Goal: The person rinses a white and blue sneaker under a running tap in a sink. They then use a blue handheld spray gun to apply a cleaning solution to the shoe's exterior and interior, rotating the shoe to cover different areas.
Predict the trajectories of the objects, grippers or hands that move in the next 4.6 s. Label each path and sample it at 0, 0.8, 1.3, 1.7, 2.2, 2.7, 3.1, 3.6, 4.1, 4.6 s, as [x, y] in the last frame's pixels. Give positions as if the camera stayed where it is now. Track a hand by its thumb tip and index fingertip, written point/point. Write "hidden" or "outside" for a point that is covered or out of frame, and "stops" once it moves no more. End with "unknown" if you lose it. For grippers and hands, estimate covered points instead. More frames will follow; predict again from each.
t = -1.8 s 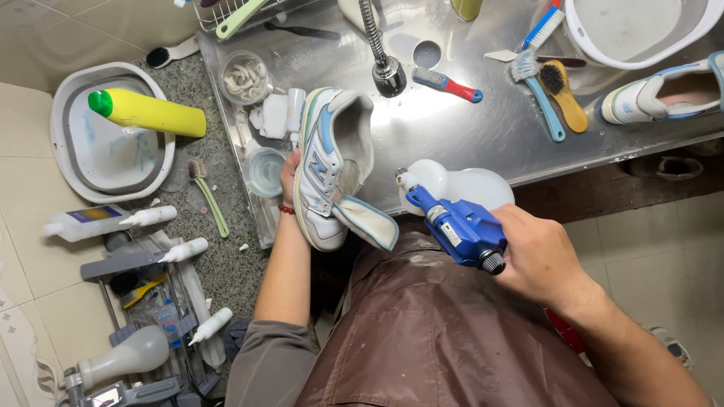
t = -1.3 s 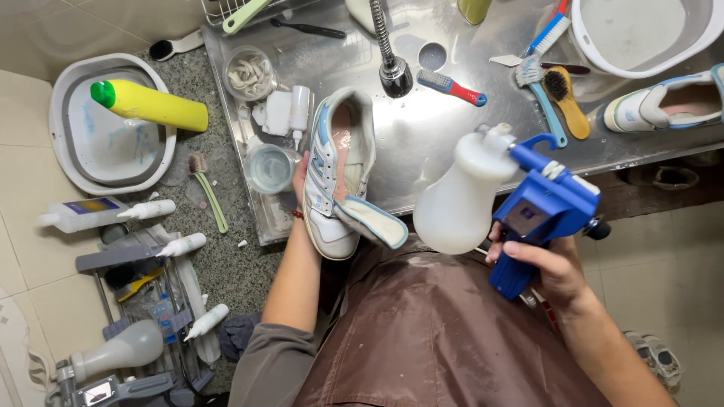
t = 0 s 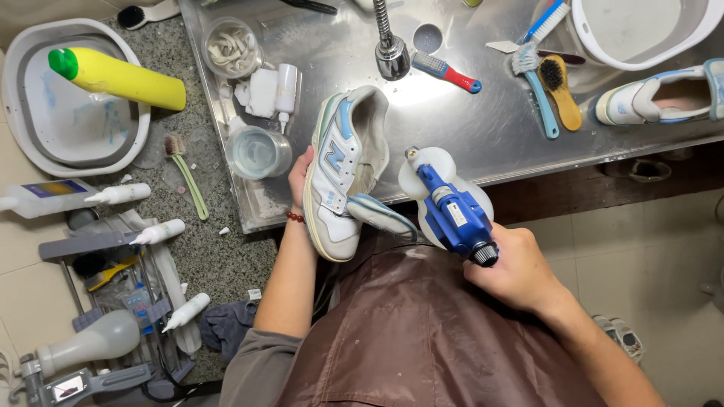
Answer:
white and blue sneaker: [345, 173] [349, 178] [349, 176] [349, 175] [350, 172] [348, 170] [348, 171] [334, 157] stops
blue spray gun with white bottle: [451, 211] [456, 207] [454, 203] [453, 199] [452, 198] [452, 202] [452, 200] [448, 208] [440, 209] [438, 204]
left hand: [309, 147]/[333, 138] [313, 150]/[338, 148] [312, 147]/[338, 143] [316, 145]/[342, 139] [317, 147]/[335, 134] [315, 150]/[333, 130] [312, 150]/[330, 132] [301, 129]/[326, 126] [299, 122]/[322, 119] [300, 123]/[323, 121]
right hand: [468, 265]/[466, 235] [472, 259]/[470, 233] [469, 256]/[469, 233] [469, 250]/[468, 228] [474, 253]/[471, 239] [480, 252]/[474, 232] [477, 252]/[470, 228] [472, 261]/[475, 235] [466, 263]/[468, 237] [462, 257]/[472, 237]

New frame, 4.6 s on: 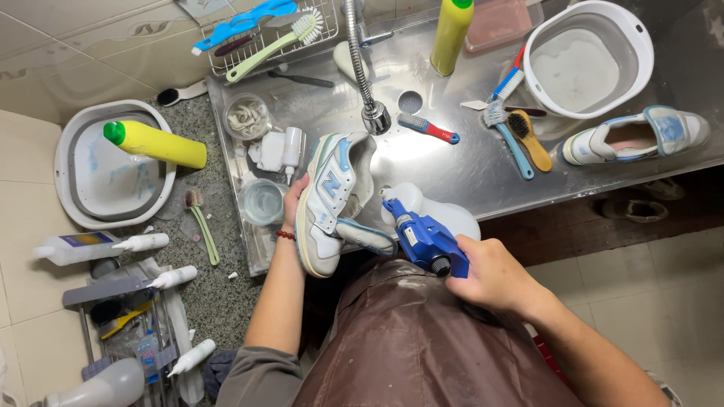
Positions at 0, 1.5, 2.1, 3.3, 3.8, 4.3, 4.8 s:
white and blue sneaker: [334, 202] [335, 206] [334, 205] [318, 171] [317, 177] [305, 175] [288, 174]
blue spray gun with white bottle: [425, 233] [421, 226] [440, 233] [465, 241] [446, 243] [463, 241] [460, 262]
left hand: [305, 175]/[325, 172] [308, 177]/[329, 176] [308, 177]/[330, 175] [298, 175]/[298, 152] [292, 186]/[294, 163] [279, 186]/[281, 161] [252, 190]/[258, 161]
right hand: [451, 279]/[459, 261] [446, 270]/[454, 248] [464, 280]/[471, 260] [491, 289]/[482, 267] [477, 287]/[462, 262] [490, 291]/[479, 266] [495, 303]/[476, 278]

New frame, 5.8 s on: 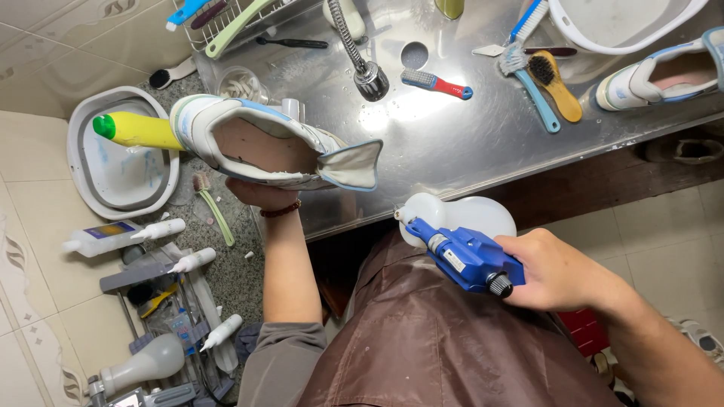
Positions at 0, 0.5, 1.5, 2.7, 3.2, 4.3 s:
white and blue sneaker: [262, 145] [269, 142] [282, 144] [310, 153] [352, 161] [373, 176]
blue spray gun with white bottle: [463, 249] [453, 247] [446, 231] [486, 197] [505, 190] [462, 200]
left hand: [223, 178]/[235, 132] [240, 167]/[253, 139] [252, 171]/[265, 145] [276, 168]/[295, 142] [373, 183]/[364, 170] [364, 126]/[363, 124]
right hand: [498, 290]/[494, 266] [493, 287]/[489, 263] [483, 280]/[475, 251] [509, 251]/[504, 236] [519, 236]/[513, 221] [479, 249]/[474, 236]

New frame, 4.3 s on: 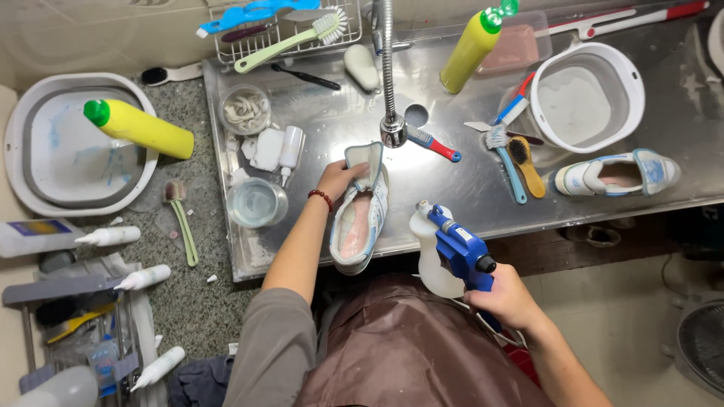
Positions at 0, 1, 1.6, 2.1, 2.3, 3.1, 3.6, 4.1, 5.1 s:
white and blue sneaker: [360, 215] [361, 237] stops
blue spray gun with white bottle: [456, 249] [419, 241] [415, 242] [416, 239] [422, 240] [420, 230] [417, 232] [422, 227] [433, 228]
left hand: [361, 167]/[357, 165] [369, 181]/[365, 182] [372, 182]/[368, 181] [372, 183]/[368, 182] [366, 179]/[364, 177] stops
right hand: [468, 297]/[463, 284] [433, 290]/[433, 277] [434, 290]/[428, 274] [434, 286]/[429, 270] [439, 286]/[436, 272] [435, 277]/[432, 270] [433, 277]/[432, 269] [435, 272]/[434, 264] [445, 272]/[443, 263]

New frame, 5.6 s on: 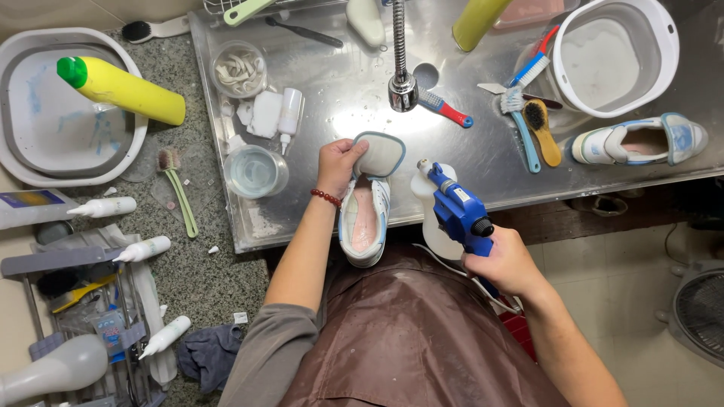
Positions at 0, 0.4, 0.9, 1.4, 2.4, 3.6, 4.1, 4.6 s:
white and blue sneaker: [365, 209] [364, 206] [365, 204] [367, 203] [360, 200] [358, 203] [370, 153] [364, 172]
blue spray gun with white bottle: [456, 213] [459, 214] [441, 226] [438, 225] [459, 223] [472, 204] [492, 201] [473, 223]
left hand: [365, 144]/[367, 148] [354, 130]/[366, 139] [343, 124]/[362, 132] [343, 125]/[366, 131] [350, 139]/[354, 127] [362, 189]/[363, 200] [347, 187]/[355, 157] [344, 207]/[347, 181]
right hand: [466, 258]/[462, 246] [465, 261]/[458, 245] [459, 269]/[453, 255] [457, 271]/[453, 257] [473, 271]/[470, 261] [502, 244]/[488, 231] [513, 246]/[503, 232] [497, 266]/[487, 250]

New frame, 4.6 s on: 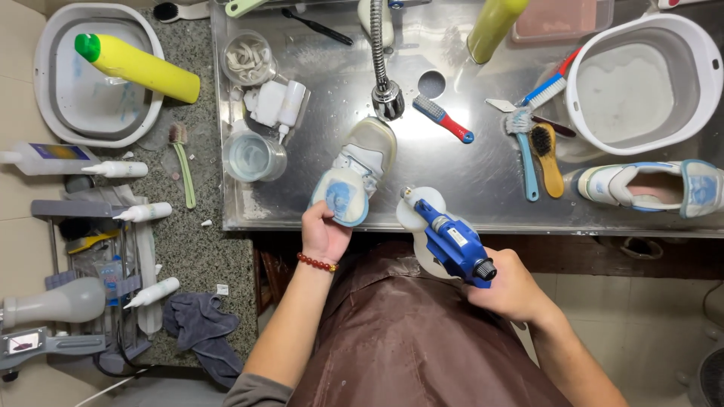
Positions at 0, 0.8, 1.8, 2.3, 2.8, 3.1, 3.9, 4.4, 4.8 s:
white and blue sneaker: [355, 173] [362, 198] [362, 194] [360, 192] [360, 193] [361, 192] [362, 189] [364, 190] [362, 179]
blue spray gun with white bottle: [451, 241] [441, 251] [430, 263] [431, 264] [433, 267] [432, 271] [427, 271] [426, 267] [455, 260]
left hand: [329, 205]/[338, 180] [334, 216]/[355, 192] [325, 212]/[349, 190] [321, 210]/[345, 189] [323, 212]/[346, 190] [325, 211]/[347, 189] [335, 210]/[357, 189] [339, 211]/[358, 187] [336, 198]/[356, 174]
right hand: [467, 288]/[460, 269] [460, 301]/[455, 284] [453, 314]/[446, 292] [452, 315]/[443, 293] [455, 317]/[447, 295] [456, 321]/[445, 297] [454, 319]/[442, 299] [450, 315]/[443, 297] [467, 314]/[460, 294]

